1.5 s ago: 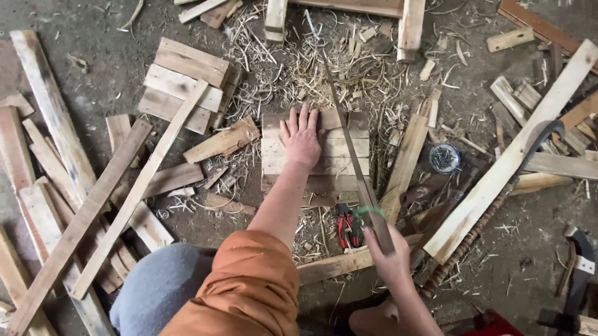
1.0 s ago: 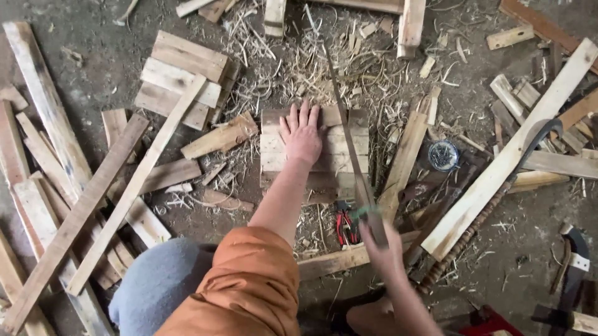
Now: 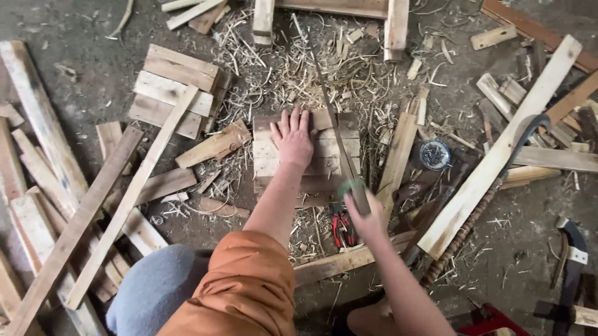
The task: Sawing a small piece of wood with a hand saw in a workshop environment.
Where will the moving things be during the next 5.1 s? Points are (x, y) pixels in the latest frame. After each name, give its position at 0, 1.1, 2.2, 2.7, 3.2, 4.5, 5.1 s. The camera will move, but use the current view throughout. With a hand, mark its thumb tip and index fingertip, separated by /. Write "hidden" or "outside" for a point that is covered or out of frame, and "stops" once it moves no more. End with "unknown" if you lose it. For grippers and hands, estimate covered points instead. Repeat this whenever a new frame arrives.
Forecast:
hand saw with wooden handle: (336, 131) (347, 167) (344, 156) (346, 157) (346, 144) (347, 152) (347, 155)
right hand: (346, 198)/(349, 196) (362, 239)/(363, 241) (356, 227)/(356, 236) (363, 228)/(363, 226) (358, 213)/(360, 223) (360, 232)/(360, 233) (360, 235)/(362, 240)

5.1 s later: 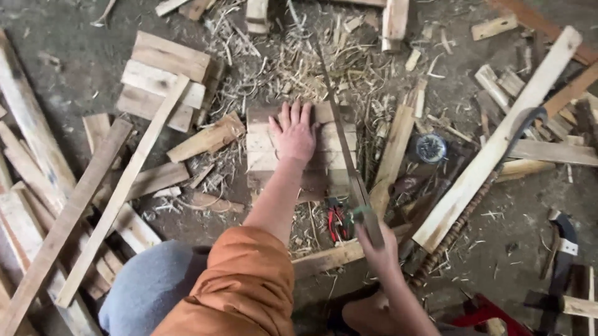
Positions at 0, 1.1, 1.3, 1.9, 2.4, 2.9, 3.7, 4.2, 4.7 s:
hand saw with wooden handle: (345, 147) (338, 120) (349, 162) (343, 129) (348, 161) (338, 114) (349, 152) (339, 116) (336, 109)
left hand: (315, 121)/(308, 101) (317, 123)/(307, 105) (318, 120)/(310, 100) (318, 122)/(311, 100) (313, 118)/(306, 95) (319, 124)/(309, 106) (302, 134)/(309, 100) (318, 126)/(309, 106) (318, 125)/(309, 106)
right hand: (357, 228)/(359, 233) (343, 194)/(347, 199) (358, 240)/(359, 244) (351, 206)/(353, 212) (353, 227)/(355, 227) (345, 190)/(350, 193) (359, 227)/(361, 234) (349, 196)/(353, 199) (341, 189)/(348, 185)

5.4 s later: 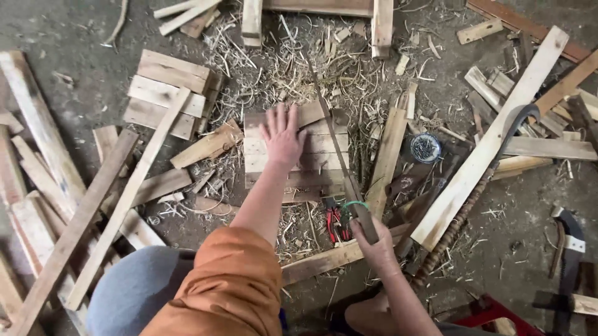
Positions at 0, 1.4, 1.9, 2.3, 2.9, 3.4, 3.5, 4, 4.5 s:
hand saw with wooden handle: (339, 154) (337, 175) (340, 192) (337, 182) (345, 165) (353, 160) (351, 159) (349, 157) (336, 169)
low slatted wooden stool: (297, 153) (299, 156) (305, 174) (305, 174) (305, 164) (299, 157) stops
left hand: (306, 129)/(294, 105) (251, 191)/(250, 184) (260, 216)/(241, 196) (282, 219)/(276, 197) (332, 194)/(337, 166) (335, 187)/(335, 163) (335, 186)/(328, 160) (263, 155)/(237, 143) (303, 124)/(293, 103)
right hand: (349, 226)/(352, 230) (335, 234)/(340, 232) (338, 245)/(342, 246) (335, 246)/(338, 241) (357, 234)/(359, 232) (377, 218)/(379, 215) (375, 218)/(378, 215) (367, 221)/(370, 217) (347, 228)/(346, 229)

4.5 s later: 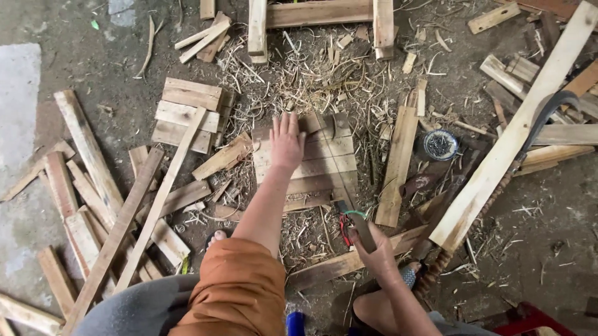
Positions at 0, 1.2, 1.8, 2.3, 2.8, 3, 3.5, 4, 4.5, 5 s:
hand saw with wooden handle: (338, 173) (330, 148) (341, 175) (340, 174) (330, 147) (328, 144) (335, 158) (338, 170) (329, 157) (324, 138)
left hand: (304, 132)/(294, 112) (300, 120)/(297, 126) stops
right hand: (351, 231)/(352, 232) (333, 208)/(340, 206) (353, 229)/(353, 223) (355, 236)/(355, 234) (347, 221)/(351, 217) (341, 214)/(346, 212) (351, 223)/(352, 227) (357, 237)/(360, 244) (346, 217)/(348, 217) (332, 200)/(337, 198)

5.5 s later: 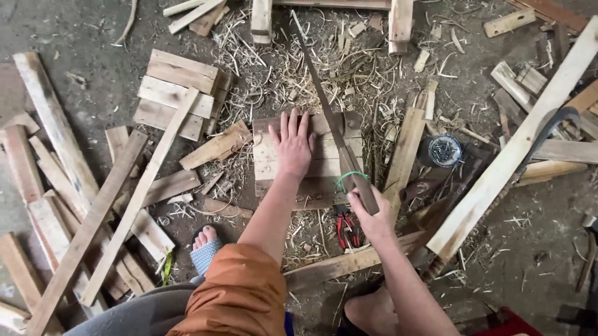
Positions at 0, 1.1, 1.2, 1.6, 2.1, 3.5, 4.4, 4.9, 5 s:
hand saw with wooden handle: (335, 128) (345, 162) (346, 164) (340, 155) (336, 142) (338, 140) (338, 142) (348, 177) (348, 181)
right hand: (349, 200)/(352, 199) (363, 244)/(364, 244) (363, 246)/(364, 245) (353, 232)/(355, 232) (347, 222)/(351, 218) (344, 217)/(349, 214) (348, 210)/(348, 210) (360, 241)/(358, 232) (357, 247)/(357, 234)

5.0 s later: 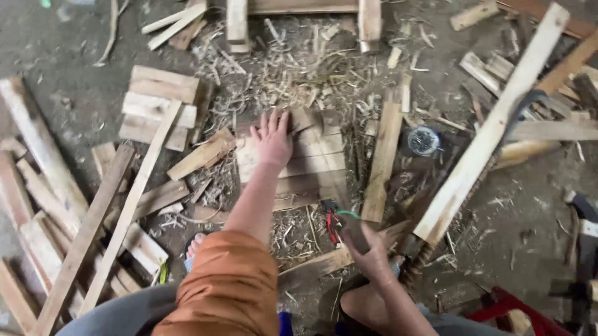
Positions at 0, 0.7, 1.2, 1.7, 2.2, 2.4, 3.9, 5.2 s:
hand saw with wooden handle: (329, 173) (329, 152) (322, 151) (328, 169) (328, 164) (330, 163) (320, 137) (323, 152)
right hand: (343, 235)/(342, 223) (337, 233)/(344, 226) (328, 215)/(336, 214) (335, 225)/(344, 218) (341, 222)/(344, 220) (346, 231)/(348, 235) (336, 205)/(336, 203) (332, 213)/(336, 213)

